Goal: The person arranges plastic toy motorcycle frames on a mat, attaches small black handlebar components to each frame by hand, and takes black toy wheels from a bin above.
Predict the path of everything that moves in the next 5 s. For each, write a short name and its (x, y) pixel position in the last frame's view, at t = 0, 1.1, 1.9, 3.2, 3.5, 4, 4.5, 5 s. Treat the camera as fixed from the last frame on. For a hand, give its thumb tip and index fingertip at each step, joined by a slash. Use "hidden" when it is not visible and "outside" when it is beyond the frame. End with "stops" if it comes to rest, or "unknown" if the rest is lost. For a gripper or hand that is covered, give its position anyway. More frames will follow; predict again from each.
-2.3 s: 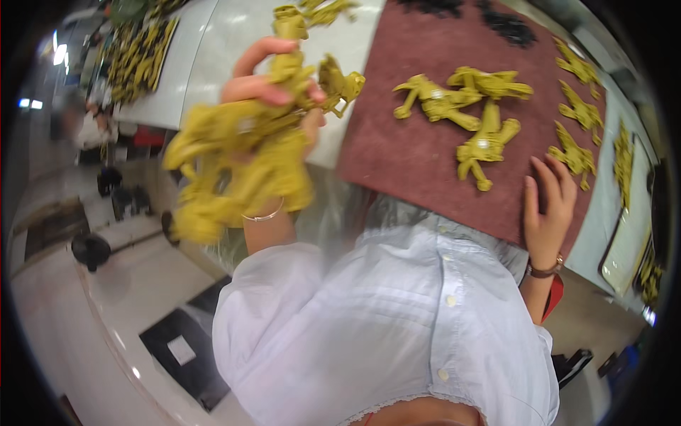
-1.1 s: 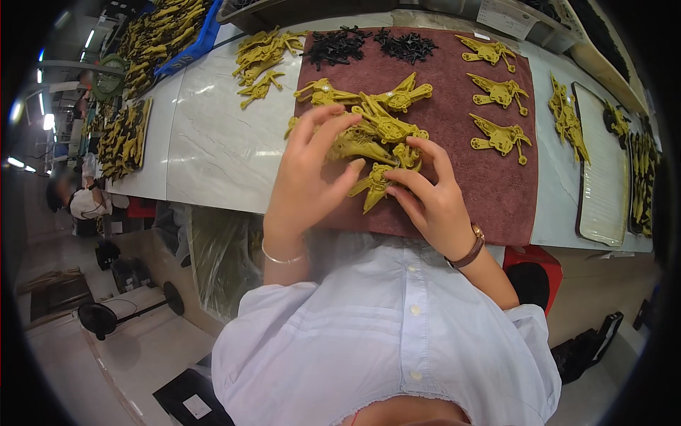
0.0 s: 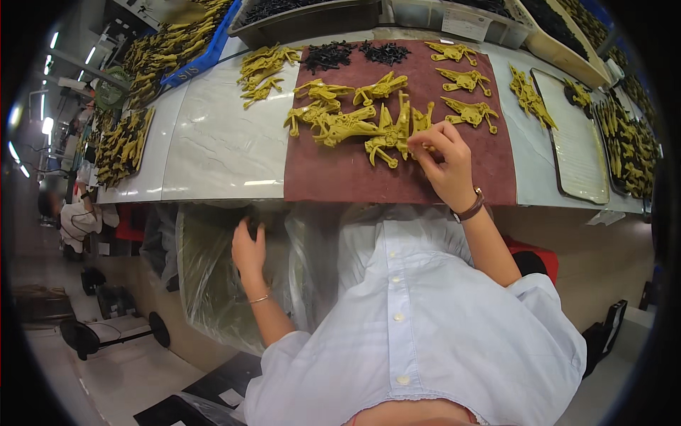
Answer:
yellow toy motorcycle frame: (421, 126) (426, 139) (481, 155) (487, 149) stops
yellow toy motorcycle frame: (389, 136) (389, 136) (389, 136) (425, 139) (424, 154) (422, 160) (411, 148) (408, 148)
yellow toy motorcycle frame half: hidden (514, 128) (529, 100) (529, 100) (529, 100) hidden hidden hidden
left hand: (263, 233)/(249, 228) (435, 181)/(433, 166) (456, 174)/(468, 150) (422, 158)/(422, 133) (431, 185)/(432, 172) (428, 174)/(427, 169) (414, 177)/(424, 160) (386, 101)/(381, 85)
right hand: (417, 148)/(415, 139) (508, 166)/(516, 153) (515, 136)/(526, 131) (435, 177)/(434, 159) (445, 180)/(440, 167) (534, 98)/(532, 92) (523, 93)/(525, 85) (495, 121)/(501, 101)

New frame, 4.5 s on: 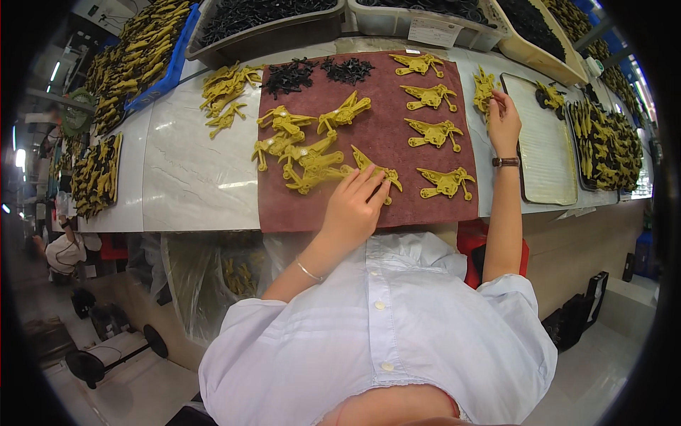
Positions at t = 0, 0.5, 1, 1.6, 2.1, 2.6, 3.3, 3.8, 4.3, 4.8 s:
yellow toy motorcycle frame: (344, 113) (355, 108) (389, 149) (371, 105) (364, 106) stops
yellow toy motorcycle frame: hidden hidden hidden hidden (321, 177) (325, 158) (343, 185) (288, 195) (274, 205) (274, 205)
yellow toy motorcycle frame: hidden hidden hidden hidden hidden hidden (313, 153) (313, 153) (311, 152) (329, 167)
yellow toy motorcycle frame half: hidden hidden hidden hidden hidden hidden hidden (487, 90) (488, 97) (492, 104)
left hand: (380, 202)/(389, 186) (352, 123)/(347, 107) (383, 165)/(382, 151) (379, 117)/(373, 112) (361, 136)/(366, 112) (318, 156)/(309, 143) (349, 218)/(350, 203) (301, 210)/(300, 197) (293, 171)/(284, 152) (303, 176)/(301, 167)
right hand: (493, 101)/(495, 93) (460, 144)/(468, 123) (400, 175)/(399, 161) (505, 94)/(505, 91) (491, 117)/(500, 106) (407, 176)/(411, 152) (366, 211)/(361, 199) (499, 95)/(503, 93) (490, 116)/(500, 104) (341, 193)/(336, 177)

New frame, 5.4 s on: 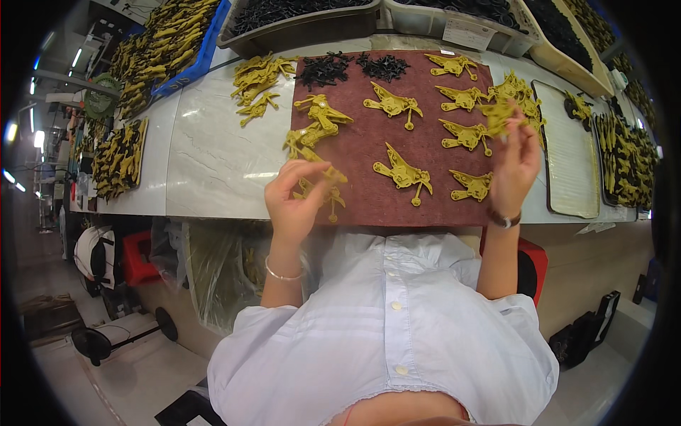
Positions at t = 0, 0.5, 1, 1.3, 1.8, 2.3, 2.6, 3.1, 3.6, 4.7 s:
yellow toy motorcycle frame: (325, 112) (326, 113) (341, 103) (383, 154) (388, 175) (321, 91) (317, 107) (308, 109) stops
yellow toy motorcycle frame: (306, 136) (306, 136) (306, 136) (306, 136) (306, 136) (306, 136) (306, 136) (317, 118) (379, 157) (382, 171)
yellow toy motorcycle frame half: (502, 115) (524, 98) (530, 109) hidden hidden hidden hidden hidden hidden hidden
left hand: (334, 181)/(331, 168) (319, 134)/(320, 118) (339, 98)/(337, 90) (373, 149)/(366, 124) (396, 205)/(389, 195) (339, 99)/(326, 94) (328, 125)/(316, 112) (313, 136)/(309, 117) (371, 198)/(362, 148) (394, 200)/(399, 190)
right hand: (507, 129)/(508, 121) (530, 110)/(545, 102) (421, 157)/(425, 131) (397, 184)/(392, 170) (408, 197)/(404, 186) (529, 107)/(530, 104) (524, 123)/(532, 115) (502, 140)/(511, 125) (387, 202)/(386, 186) (521, 93)/(526, 88)

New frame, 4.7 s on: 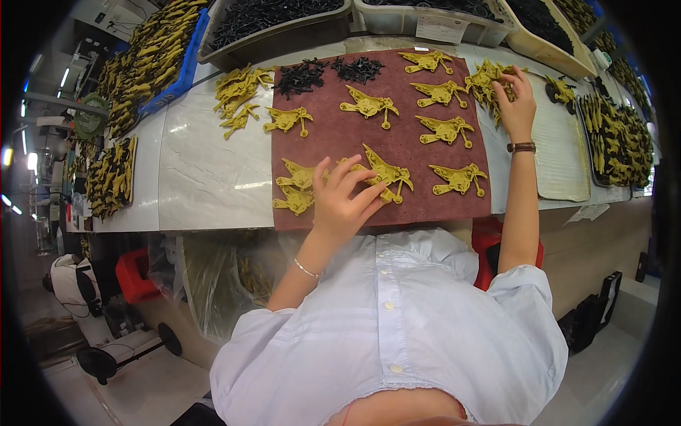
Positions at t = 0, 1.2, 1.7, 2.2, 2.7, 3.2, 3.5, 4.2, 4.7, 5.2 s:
yellow toy motorcycle frame: (387, 173) (381, 132) (370, 144) (367, 143) stops
yellow toy motorcycle frame: (299, 175) (299, 175) (299, 175) (302, 175) (295, 163) (299, 158) (302, 158) (293, 154) stops
yellow toy motorcycle frame: (360, 173) (369, 193) (377, 189) stops
left hand: (376, 200)/(379, 189) (381, 145)/(374, 125) (355, 113)/(370, 96) (295, 180)/(309, 157) (290, 171)/(299, 152) (292, 170)/(300, 146) (291, 171)/(300, 147) (384, 210)/(397, 174) (386, 176)/(395, 153) (331, 167)/(317, 120)
right hand: (497, 82)/(502, 77) (396, 203)/(379, 193) (387, 173)/(384, 152) (378, 161)/(375, 137) (329, 217)/(319, 195) (326, 222)/(317, 214) (329, 227)/(320, 219) (320, 190)/(320, 179) (292, 167)/(289, 160) (294, 91)/(294, 68)

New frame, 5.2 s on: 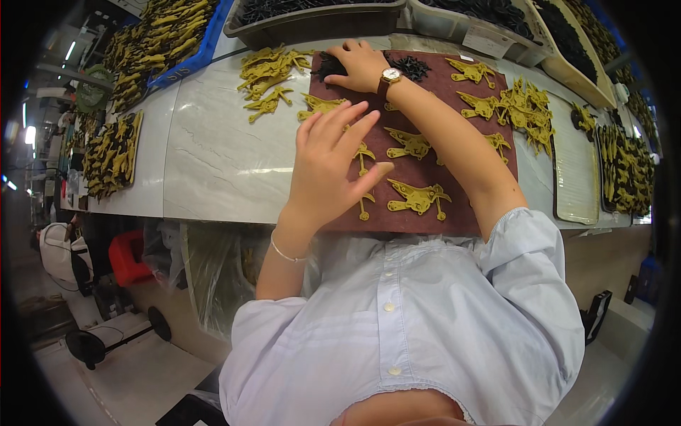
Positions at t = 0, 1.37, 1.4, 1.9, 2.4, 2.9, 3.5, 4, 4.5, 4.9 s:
handful of black toy handlebars: (335, 66) (353, 43) (353, 44) (374, 65) (364, 71) (354, 73) (355, 73) (382, 104) (391, 105) (379, 117)
small black toy handlebar: hidden hidden hidden (354, 67) (339, 84) stops
small black toy handlebar: hidden hidden hidden hidden hidden hidden hidden (363, 106) (358, 112) (355, 127)
left hand: (380, 169)/(377, 117) (334, 106)/(325, 78) (337, 98)/(326, 73) (350, 76)/(350, 64) (330, 97)/(334, 83) (322, 115)/(328, 85) (322, 116)/(339, 97) (356, 113)/(358, 104) (357, 120)/(359, 104) (340, 146)/(338, 121)
right hand: (329, 79)/(331, 54) (348, 26)/(347, 37) (351, 27)/(348, 39) (370, 43)/(362, 56) (343, 78)/(345, 80) (337, 87)/(345, 84) (343, 84)/(347, 74) (356, 128)/(365, 116) (364, 119)/(371, 111) (362, 131)/(365, 122)

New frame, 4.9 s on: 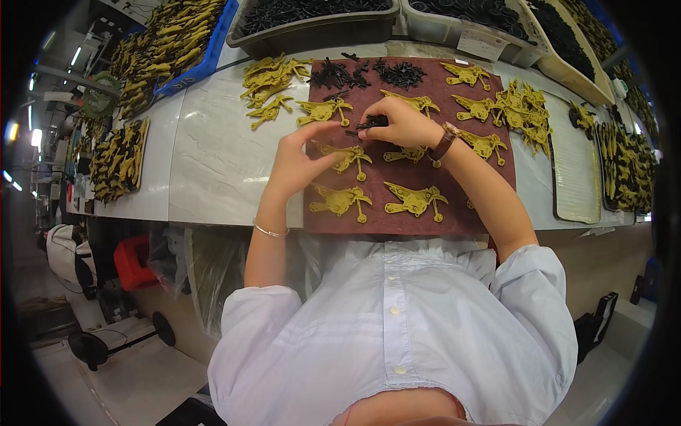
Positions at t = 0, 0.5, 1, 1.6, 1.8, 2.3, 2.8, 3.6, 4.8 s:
handful of black toy handlebars: (375, 122) (362, 130) (383, 137) (389, 171) (395, 184) (377, 179) (397, 187) (434, 204) (465, 185)
small black toy handlebar: hidden hidden hidden (371, 178) (369, 178) (354, 186) (358, 185) hidden (351, 184)
small black toy handlebar: hidden hidden hidden hidden hidden hidden hidden (418, 198) (436, 171)
left hand: (339, 151)/(336, 127) (333, 170)/(348, 146) (339, 166)/(355, 152) (364, 188)/(366, 176) (355, 183)/(359, 173) (342, 197)/(344, 179) (334, 214)/(354, 189) (417, 205)/(420, 193) (419, 201)/(420, 181)
right hand: (360, 137)/(363, 128) (357, 145)/(359, 130) (371, 158)/(365, 141) (372, 192)/(361, 185) (376, 176)/(363, 179) (362, 189)/(367, 181) (365, 189)/(368, 180) (414, 217)/(410, 172) (442, 179)/(439, 175)

